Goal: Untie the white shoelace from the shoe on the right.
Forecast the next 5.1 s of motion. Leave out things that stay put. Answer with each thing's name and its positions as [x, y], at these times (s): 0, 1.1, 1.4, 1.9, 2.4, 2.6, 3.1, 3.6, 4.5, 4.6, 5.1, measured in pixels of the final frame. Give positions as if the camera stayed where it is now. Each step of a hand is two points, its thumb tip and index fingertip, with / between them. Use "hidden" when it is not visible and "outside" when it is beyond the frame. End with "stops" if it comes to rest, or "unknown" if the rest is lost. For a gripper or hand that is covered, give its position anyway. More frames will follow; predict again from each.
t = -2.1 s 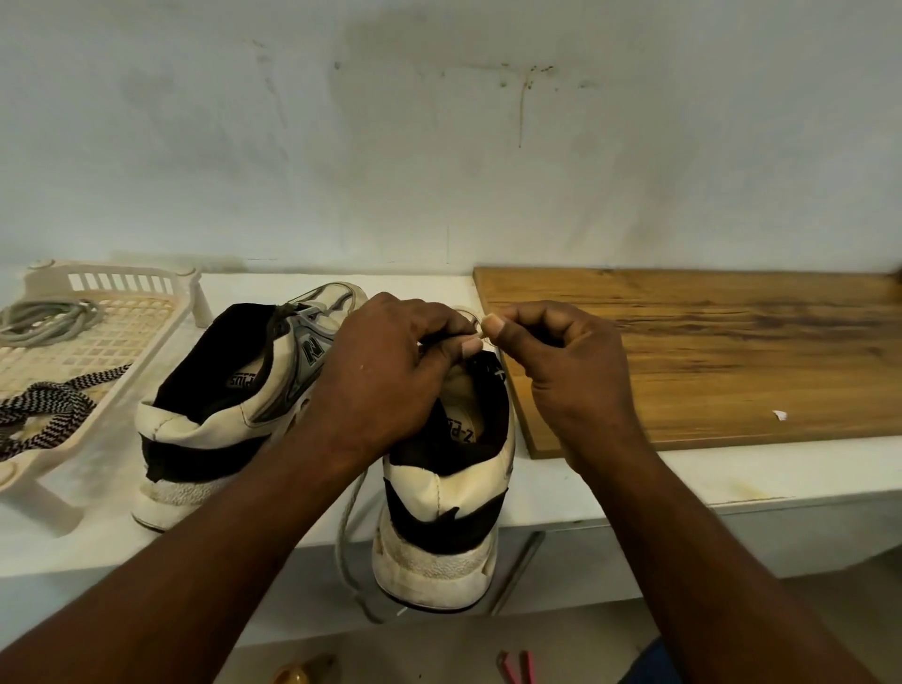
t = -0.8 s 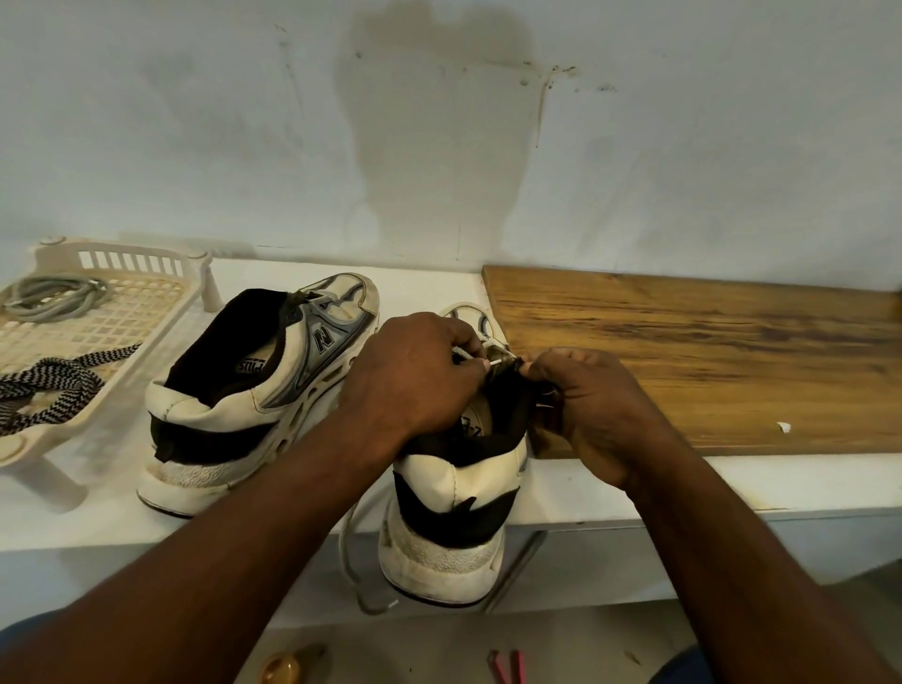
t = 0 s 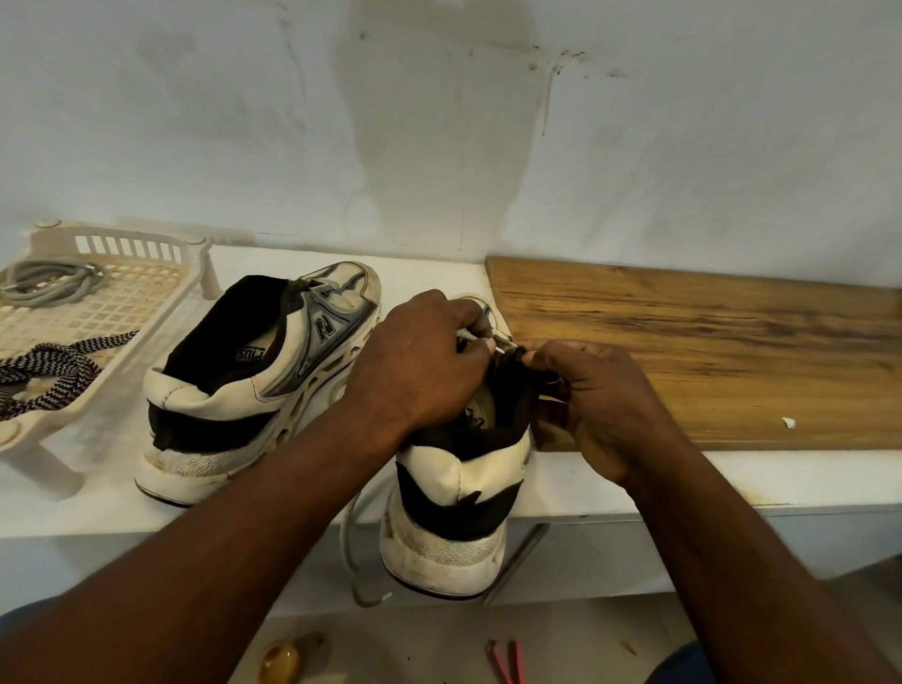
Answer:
white and black sneaker: [457, 463] [457, 463] [459, 460] [459, 463] [457, 459] [452, 457] [443, 456] [443, 457] [421, 444] stops
white shoelace: [482, 341] [491, 349] [484, 344] [537, 339] [515, 348] [534, 321] [506, 355] [518, 357] [529, 345] [535, 315] [482, 344]
left hand: [491, 333]/[491, 333] [494, 346]/[488, 334] [480, 343]/[476, 327] [464, 341]/[467, 320] [456, 341]/[432, 321] [443, 339]/[427, 315] [449, 330]/[426, 322] [449, 330]/[429, 326] [450, 322]/[436, 316] [459, 298]/[444, 293] [484, 294]/[492, 285]
right hand: [532, 354]/[515, 360] [541, 345]/[524, 351] [545, 353]/[545, 342] [595, 300]/[589, 310] [517, 349]/[513, 369] [571, 300]/[553, 318] [509, 357]/[514, 360] [545, 327]/[544, 330] [536, 327]/[519, 358] [551, 320]/[523, 336] [536, 317]/[510, 314]

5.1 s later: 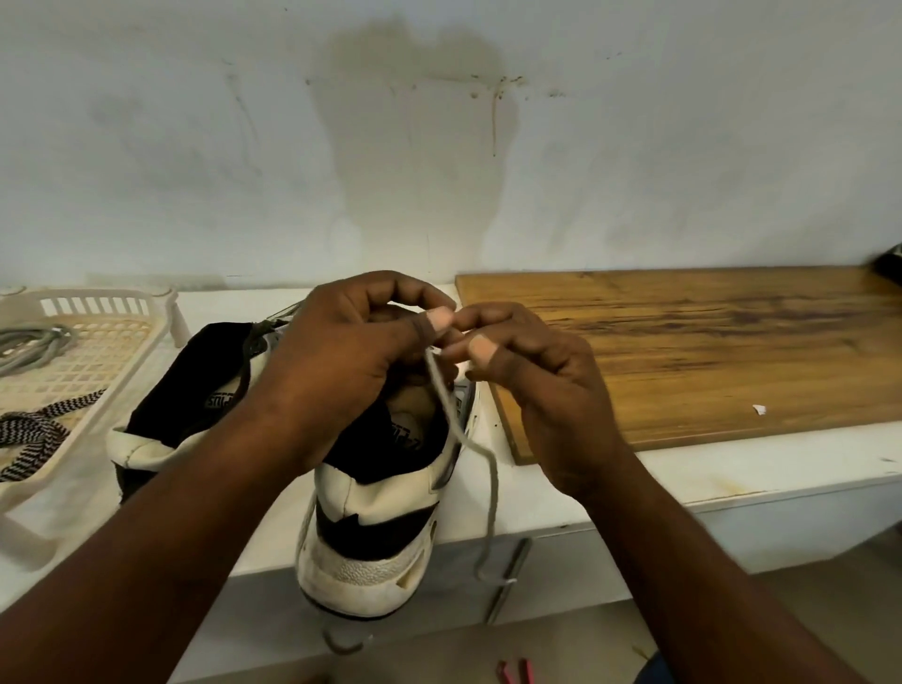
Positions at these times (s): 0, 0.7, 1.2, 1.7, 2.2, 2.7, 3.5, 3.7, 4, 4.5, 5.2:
white and black sneaker: [388, 477] [388, 477] [388, 477] [388, 477] [388, 477] [384, 478] [399, 482] [399, 483] [397, 484] [398, 480] [422, 469]
white shoelace: [437, 369] [433, 329] [434, 345] [429, 347] [438, 348] [442, 331] [400, 365] [399, 361] [399, 361] [412, 367] [413, 371]
left hand: [433, 321]/[441, 311] [403, 317]/[420, 320] [395, 334]/[416, 335] [391, 325]/[413, 326] [408, 333]/[422, 329] [398, 348]/[391, 346] [368, 355]/[380, 371] [370, 355]/[385, 369] [361, 355]/[378, 366] [363, 341]/[378, 347] [360, 349]/[364, 383]
right hand: [485, 339]/[462, 338] [444, 343]/[439, 307] [456, 341]/[453, 321] [446, 342]/[448, 322] [426, 346]/[428, 321] [466, 331]/[450, 313] [409, 359]/[403, 357] [404, 358]/[398, 357] [405, 361]/[406, 343] [421, 386]/[422, 346] [454, 370]/[460, 351]

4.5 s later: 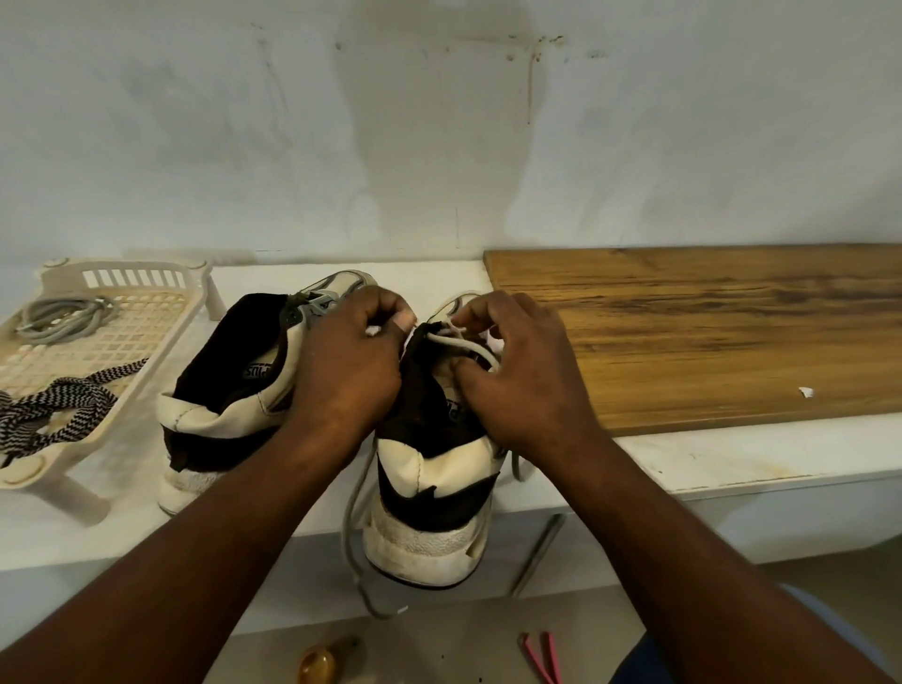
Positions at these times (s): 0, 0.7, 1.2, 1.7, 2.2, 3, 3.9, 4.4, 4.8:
white and black sneaker: [435, 451] [458, 442] [458, 435] [455, 435] [447, 432] stops
white shoelace: [448, 340] [450, 344] [446, 340] [445, 335] [403, 334] [436, 329] [398, 321] [401, 342] [441, 345]
left hand: [399, 313]/[413, 319] [396, 321]/[401, 355] [416, 344]/[399, 337] [407, 328]/[415, 343] [357, 260]/[366, 292] [396, 361]/[426, 327] [400, 275]/[412, 261] [403, 270]/[425, 238] [408, 286]/[416, 260]
right hand: [457, 360]/[458, 318] [490, 344]/[496, 325] [489, 341]/[492, 325] [487, 328]/[502, 305] [483, 325]/[490, 313] [487, 340]/[485, 332] [483, 340]/[484, 323] [460, 302]/[472, 297] [461, 300]/[470, 294]

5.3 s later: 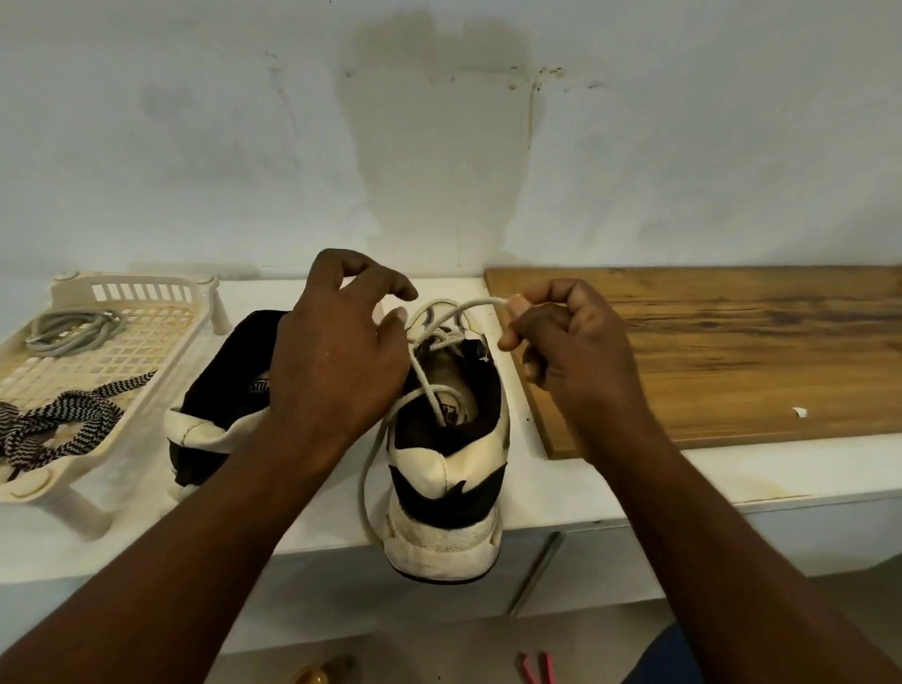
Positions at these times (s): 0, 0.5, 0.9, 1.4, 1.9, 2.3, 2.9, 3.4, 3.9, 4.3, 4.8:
white and black sneaker: [447, 451] [447, 451] [447, 451] [455, 450] [455, 452] [454, 454] [437, 474] stops
white shoelace: [437, 327] [458, 321] [457, 322] [467, 343] [475, 345] [473, 341] [485, 351] [494, 360] [482, 360] [480, 358] [517, 372]
left hand: [400, 309]/[415, 283] [430, 313]/[445, 309] [449, 315]/[451, 312] [464, 334]/[459, 339] [472, 331]/[464, 348] [475, 329]/[466, 348] [474, 339]/[466, 369] [474, 367]/[460, 368] [471, 366]/[464, 361] [456, 355]/[451, 332] [449, 357]/[441, 330]
right hand: [517, 305]/[512, 307] [517, 309]/[503, 300] [477, 334]/[493, 319] [506, 360]/[496, 364] [506, 366]/[491, 361] [504, 358]/[486, 342] [506, 363]/[489, 357] [552, 357]/[541, 367] [509, 339]/[498, 357] [509, 356]/[511, 352] [561, 324]/[559, 322]

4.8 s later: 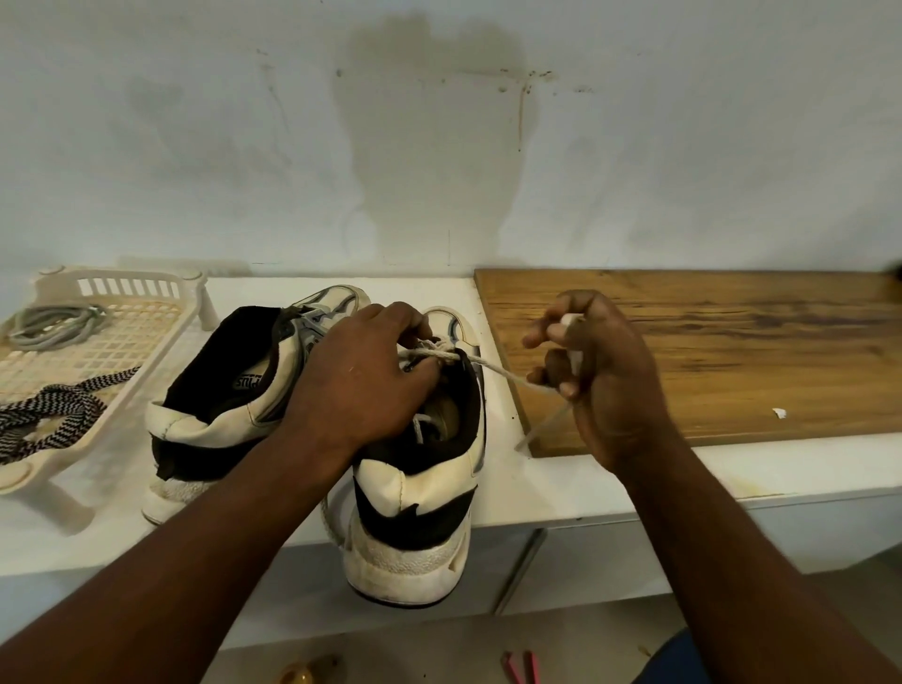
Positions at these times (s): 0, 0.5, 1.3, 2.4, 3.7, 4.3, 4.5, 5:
white shoelace: [500, 371] [500, 369] [414, 358] [453, 353] [444, 356] [449, 399] [427, 351] [440, 332]
left hand: [434, 356]/[426, 329] [445, 354]/[432, 345] [379, 335]/[383, 319] [435, 340]/[447, 335] [402, 335]/[403, 351] [477, 341]/[469, 317] [436, 314]/[442, 305] [450, 352]/[445, 319]
right hand: [543, 324]/[542, 322] [507, 331]/[496, 362] [482, 353]/[478, 372] [472, 357]/[465, 355] [478, 349]/[477, 374] [468, 335]/[470, 329] [485, 315]/[490, 320] [488, 321]/[488, 322]

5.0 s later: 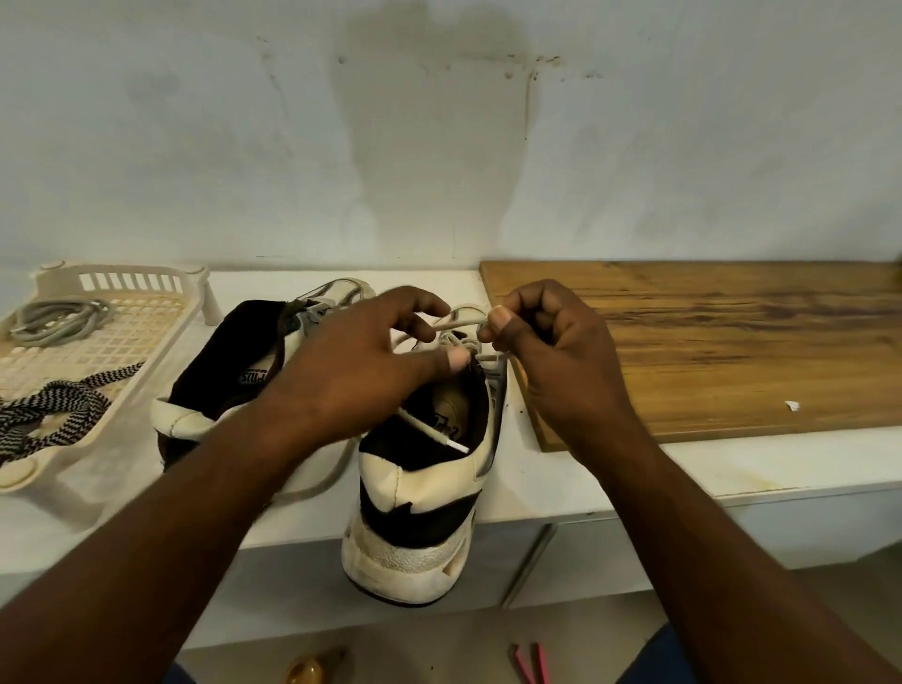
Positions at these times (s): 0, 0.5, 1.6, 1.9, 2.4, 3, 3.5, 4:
white and black sneaker: [424, 465] [424, 465] [424, 465] [424, 465] [424, 465] [428, 465] [451, 468] [451, 468]
white shoelace: [448, 326] [460, 323] [471, 318] [447, 342] [446, 343] [466, 339] [469, 353] [462, 354]
left hand: [459, 346]/[453, 312] [442, 311]/[423, 340] [431, 314]/[435, 335] [443, 316]/[441, 343] [441, 311]/[424, 346] [422, 349]/[422, 360] [408, 348]/[424, 360] [414, 351]/[426, 355]
right hand: [497, 314]/[497, 316] [506, 306]/[504, 315] [514, 309]/[516, 319] [452, 327]/[445, 322] [456, 326]/[441, 317] [489, 311]/[466, 303] [442, 348]/[440, 329] [444, 356]/[444, 352]

